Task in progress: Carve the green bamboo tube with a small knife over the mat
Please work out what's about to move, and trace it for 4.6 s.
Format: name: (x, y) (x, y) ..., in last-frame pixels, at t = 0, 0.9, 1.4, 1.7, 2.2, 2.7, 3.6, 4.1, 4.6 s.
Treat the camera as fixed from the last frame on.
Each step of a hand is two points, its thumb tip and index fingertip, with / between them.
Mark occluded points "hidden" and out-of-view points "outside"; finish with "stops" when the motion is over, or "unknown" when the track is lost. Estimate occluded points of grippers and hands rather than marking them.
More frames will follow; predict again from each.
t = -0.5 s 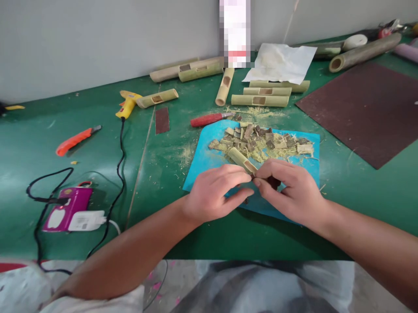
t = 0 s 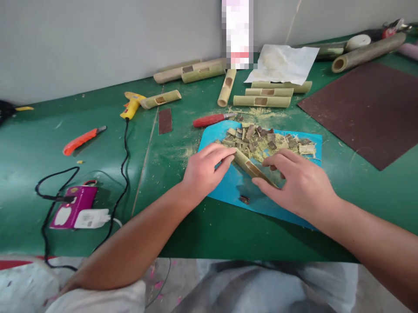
left hand: (233, 157)/(238, 153) (241, 161)/(244, 158) (241, 160)/(243, 159) (240, 159)/(242, 160) (240, 160)/(242, 160) (237, 157)/(240, 156) (237, 158)/(241, 157) stops
right hand: (258, 177)/(265, 171) (261, 179)/(266, 182) (260, 180)/(265, 182) (260, 180)/(266, 183) (259, 181)/(266, 182) (259, 181)/(265, 181) (259, 181)/(262, 179) (260, 181)/(259, 175) (259, 182)/(261, 179)

